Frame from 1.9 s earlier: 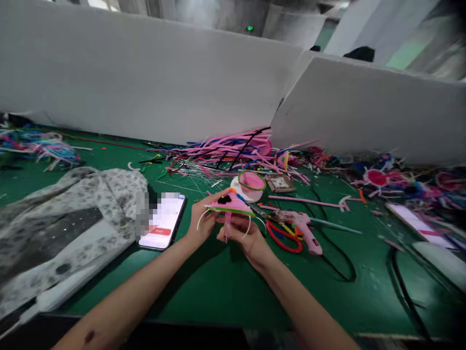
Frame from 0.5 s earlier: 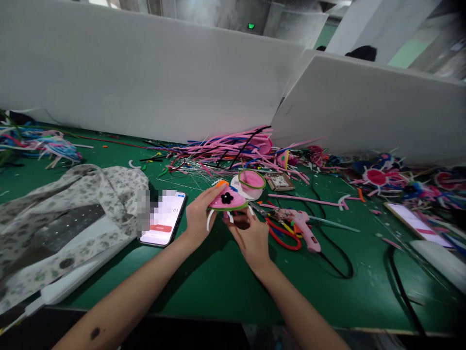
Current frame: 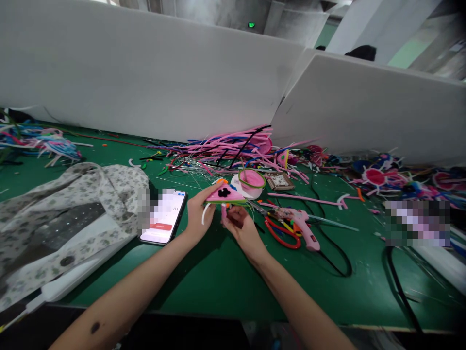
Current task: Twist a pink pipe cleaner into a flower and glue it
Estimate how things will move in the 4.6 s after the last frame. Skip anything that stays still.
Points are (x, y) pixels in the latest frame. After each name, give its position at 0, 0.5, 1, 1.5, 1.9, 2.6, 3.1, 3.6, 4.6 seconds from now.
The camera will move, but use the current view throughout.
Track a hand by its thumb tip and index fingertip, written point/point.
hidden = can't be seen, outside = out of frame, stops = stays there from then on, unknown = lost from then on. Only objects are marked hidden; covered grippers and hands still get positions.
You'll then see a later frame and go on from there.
decorated pink pipe cleaner canopy with stem: (226, 195) (233, 201) (232, 202) (231, 205) (230, 205) (227, 202) (228, 202) (228, 201) (231, 207)
left hand: (218, 198)/(224, 183) (220, 205)/(232, 189) (218, 206)/(231, 191) (217, 208)/(231, 192) (216, 208)/(230, 192) (214, 202)/(225, 187) (219, 199)/(227, 188) (220, 198)/(226, 188) (221, 204)/(233, 191)
right hand: (222, 218)/(230, 214) (222, 221)/(228, 217) (224, 219)/(223, 215) (219, 222)/(219, 222) (216, 229)/(220, 229) (218, 228)/(219, 222) (223, 219)/(222, 214) (219, 223)/(219, 217) (228, 216)/(226, 216)

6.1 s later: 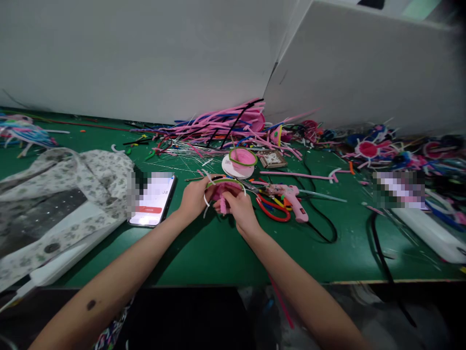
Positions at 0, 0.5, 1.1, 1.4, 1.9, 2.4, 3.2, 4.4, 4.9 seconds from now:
decorated pink pipe cleaner canopy with stem: (225, 191) (225, 189) (225, 190) (222, 190) (226, 193) (228, 193) (229, 194) (229, 194) (244, 164)
right hand: (222, 193)/(218, 197) (221, 191)/(222, 189) (221, 191)/(222, 192) (217, 193)/(223, 192) (218, 201)/(227, 202) (220, 196)/(227, 193) (223, 196)/(224, 203) (226, 205)/(225, 213) (235, 174)/(237, 184)

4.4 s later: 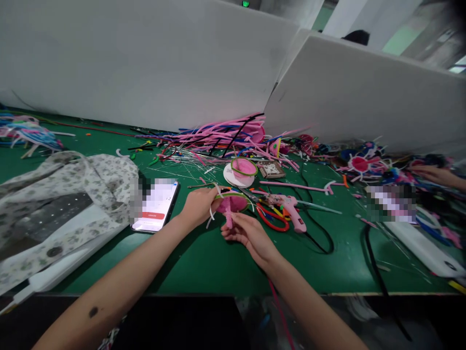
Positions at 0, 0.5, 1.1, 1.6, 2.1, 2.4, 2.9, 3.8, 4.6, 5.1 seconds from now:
decorated pink pipe cleaner canopy with stem: (232, 202) (246, 176) (304, 160) (265, 139) (252, 149) (244, 145) (255, 147) stops
left hand: (221, 198)/(225, 189) (219, 189)/(209, 163) (225, 207)/(235, 189) (228, 212)/(243, 198) (229, 212)/(243, 198) (237, 185)/(238, 174) (239, 168)/(239, 166) (239, 167)/(239, 164) (249, 179)/(249, 160) (251, 177)/(248, 160)
right hand: (229, 213)/(227, 221) (238, 184)/(240, 193) (293, 165)/(291, 163) (262, 141)/(265, 138) (249, 149)/(250, 150) (235, 146)/(236, 142) (248, 153)/(247, 153) (249, 157)/(245, 158) (253, 161)/(249, 161) (253, 160)/(251, 154)

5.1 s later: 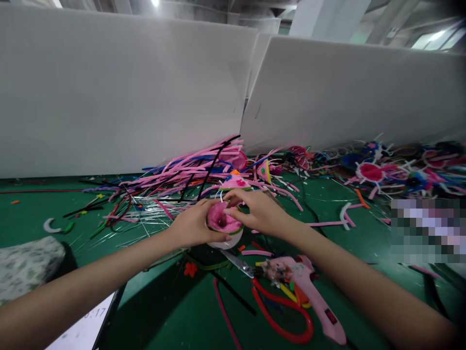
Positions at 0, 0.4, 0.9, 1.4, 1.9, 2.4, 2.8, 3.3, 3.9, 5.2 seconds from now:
long hot pink pipe cleaner: (229, 326) (229, 326) (229, 326) (229, 326) (229, 326) (255, 333) (265, 315) (295, 334) (358, 299) outside
left hand: (230, 238)/(225, 204) (230, 238)/(223, 205) (220, 244)/(213, 198) (202, 281)/(195, 212) outside/(158, 269) outside outside outside outside (182, 335)/outside
right hand: (228, 211)/(224, 201) (229, 210)/(223, 204) (253, 199)/(246, 199) (276, 212)/(266, 212) (301, 253)/(289, 247) outside outside outside outside (190, 347)/outside

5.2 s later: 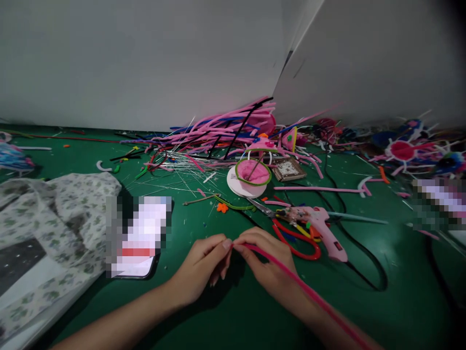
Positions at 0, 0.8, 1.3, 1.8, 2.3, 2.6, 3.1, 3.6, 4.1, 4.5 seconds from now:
long hot pink pipe cleaner: (309, 290) (318, 291) (313, 290) (314, 293) (329, 292) (286, 300) (285, 302) (291, 298) (295, 301) (304, 297)
right hand: (239, 245)/(235, 248) (242, 245)/(237, 252) (243, 244)/(239, 250) (241, 248)/(236, 253) (239, 243)/(239, 246) (240, 249)/(236, 250) (239, 258)/(226, 251) (240, 245)/(232, 244) stops

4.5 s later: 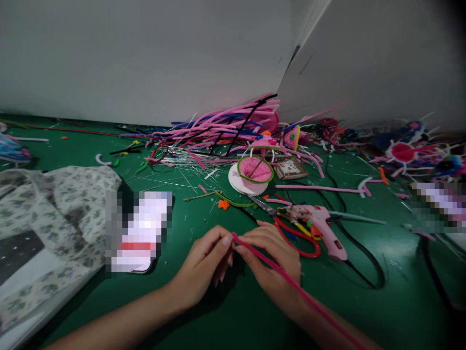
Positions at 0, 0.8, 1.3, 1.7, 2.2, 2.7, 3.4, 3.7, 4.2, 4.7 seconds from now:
long hot pink pipe cleaner: (304, 294) (310, 295) (343, 293) (335, 291) (343, 262) (341, 283) (350, 251) (302, 201) (345, 263) (358, 231)
left hand: (231, 234)/(231, 253) (234, 237)/(227, 259) (233, 236)/(228, 253) (226, 230)/(220, 248) (231, 231)/(223, 249) (237, 236)/(228, 255) (240, 241)/(223, 262) (244, 250)/(224, 270) (243, 247)/(229, 270) (242, 250)/(230, 266)
right hand: (241, 243)/(239, 245) (239, 249)/(238, 255) (245, 246)/(245, 252) (243, 248)/(244, 254) (240, 246)/(241, 252) (242, 250)/(248, 254) (237, 253)/(251, 251) (244, 250)/(255, 238) (246, 246)/(257, 249) (251, 244)/(257, 251)

